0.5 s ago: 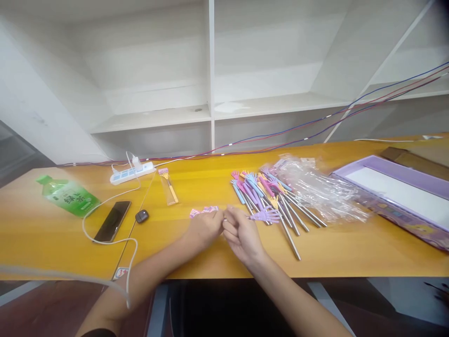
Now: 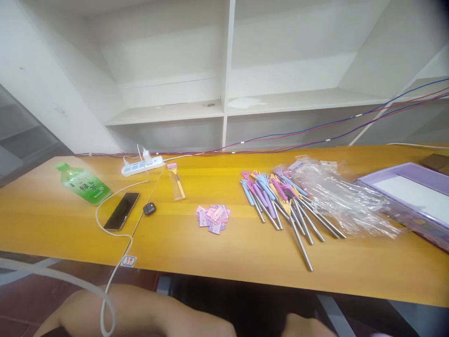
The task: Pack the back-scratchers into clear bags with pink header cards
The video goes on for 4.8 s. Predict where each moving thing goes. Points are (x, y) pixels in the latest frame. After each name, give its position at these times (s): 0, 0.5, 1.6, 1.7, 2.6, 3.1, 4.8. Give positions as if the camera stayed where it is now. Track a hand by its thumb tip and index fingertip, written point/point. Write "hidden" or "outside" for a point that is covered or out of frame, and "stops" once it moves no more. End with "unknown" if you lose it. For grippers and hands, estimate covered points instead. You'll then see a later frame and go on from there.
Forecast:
purple back-scratcher with metal shaft: (294, 242) (358, 275) (294, 195) (291, 191) (311, 230) stops
yellow back-scratcher with metal shaft: (177, 181) (177, 181) (175, 182) (175, 183) (235, 188) (239, 193) (220, 175)
clear bag with pink header card: (176, 182) (176, 182) (174, 181) (174, 182) (242, 182) (251, 191) (315, 166)
yellow handle grip: (181, 190) (181, 190) hidden hidden (221, 199) (220, 197) (208, 185)

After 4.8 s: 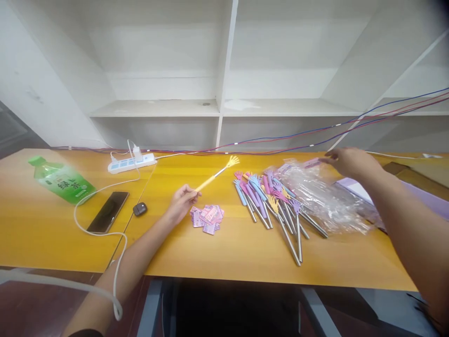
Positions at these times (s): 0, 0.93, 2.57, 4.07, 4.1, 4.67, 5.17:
yellow back-scratcher with metal shaft: (217, 174) (292, 225) (291, 290) (374, 300) (349, 293) (264, 196) (284, 214)
yellow handle grip: (205, 184) (239, 229) (231, 286) (242, 249) (243, 243) hidden hidden
left hand: (198, 192)/(189, 194) (227, 230)/(234, 224) (248, 334)/(215, 298) (247, 235)/(249, 249) (250, 229)/(252, 243) (234, 201)/(236, 204) (190, 192)/(190, 184)
right hand: (326, 144)/(331, 150) (262, 214)/(258, 224) (249, 241)/(256, 272) (296, 236)/(294, 252) (296, 236)/(294, 252) (249, 192)/(253, 193) (226, 190)/(226, 181)

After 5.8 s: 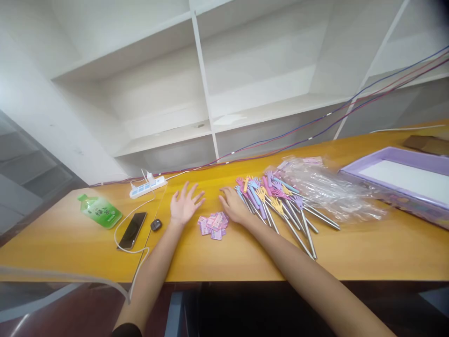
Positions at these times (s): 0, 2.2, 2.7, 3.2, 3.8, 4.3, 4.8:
left hand: (182, 189)/(192, 181) (199, 199)/(223, 216) (208, 204)/(228, 235) (206, 201)/(216, 227) (223, 207)/(217, 231) (210, 203)/(214, 223) (222, 216)/(222, 234)

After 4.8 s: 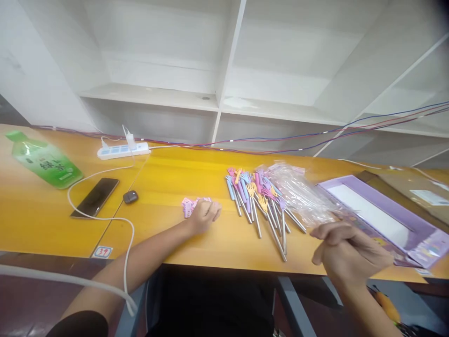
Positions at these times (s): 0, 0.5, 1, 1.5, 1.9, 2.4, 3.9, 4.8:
yellow back-scratcher with metal shaft: (255, 209) (255, 209) (255, 209) (246, 193) hidden hidden hidden hidden
pile of colorful back-scratchers and grips: (262, 198) (262, 198) (257, 195) (251, 187) (248, 185) (246, 181) (266, 183) (266, 183)
blue telescopic back-scratcher: hidden hidden hidden hidden hidden hidden (246, 166) (251, 179)
blue handle grip: (230, 189) (230, 189) (230, 189) (230, 189) (230, 189) (230, 189) (204, 186) (204, 186)
left hand: (218, 202)/(211, 221) (224, 216)/(215, 224) (224, 218)/(214, 224) (226, 218)/(215, 226) (226, 226)/(221, 230) (223, 222)/(218, 226) (205, 185)/(207, 178) (202, 185)/(202, 185)
right hand: (321, 235)/(327, 245) (314, 264)/(310, 259) (266, 225)/(266, 210) (253, 204)/(255, 195) (243, 209)/(251, 191) (227, 196)/(228, 183) (236, 177)/(239, 181) (244, 172)/(237, 181)

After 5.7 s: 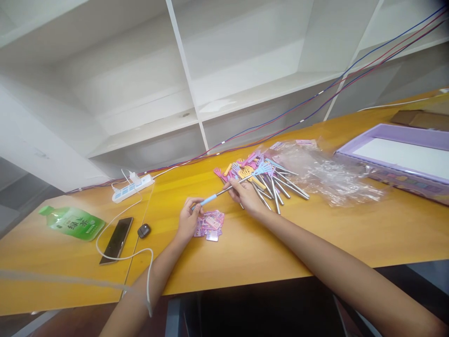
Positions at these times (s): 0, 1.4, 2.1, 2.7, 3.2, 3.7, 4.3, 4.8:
blue telescopic back-scratcher: (240, 182) (227, 194) (222, 210) (216, 209) (212, 211) (211, 211) (232, 202) (241, 204)
blue handle grip: (207, 201) (205, 207) (202, 217) (180, 228) (169, 227) (167, 233) (106, 239) (128, 238)
left hand: (201, 203)/(203, 201) (201, 204)/(199, 204) (196, 208)/(200, 213) (210, 217)/(210, 217) (205, 212)/(207, 213) (208, 216)/(208, 217) (149, 222)/(151, 229) (145, 223)/(143, 231)
right hand: (230, 179)/(225, 190) (249, 163)/(241, 165) (224, 189)/(223, 200) (216, 209)/(222, 206) (220, 199)/(220, 206) (216, 204)/(219, 210) (310, 182)/(322, 188) (331, 178)/(338, 184)

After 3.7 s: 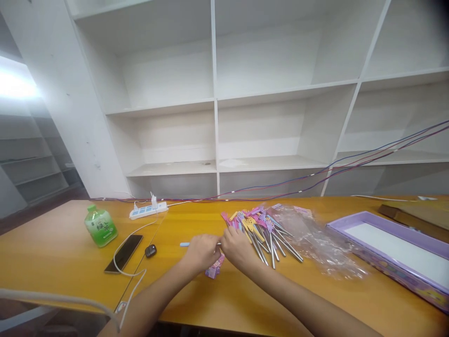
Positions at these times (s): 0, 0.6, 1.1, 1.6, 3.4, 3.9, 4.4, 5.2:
blue telescopic back-scratcher: (219, 243) (237, 241) (244, 244) (226, 243) (244, 259) (248, 261) (255, 261) (227, 238)
blue handle grip: (188, 244) (143, 237) (159, 241) (214, 243) (163, 257) (166, 252) (173, 250) (214, 238)
left hand: (215, 247)/(215, 249) (165, 239)/(164, 246) (164, 238)/(159, 245) (210, 244)/(211, 248) (171, 255)/(165, 259) (176, 253)/(167, 255) (179, 250)/(170, 251) (226, 240)/(212, 243)
right hand: (224, 238)/(225, 245) (302, 241)/(313, 250) (320, 243)/(328, 252) (238, 242)/(236, 244) (316, 256)/(321, 263) unknown

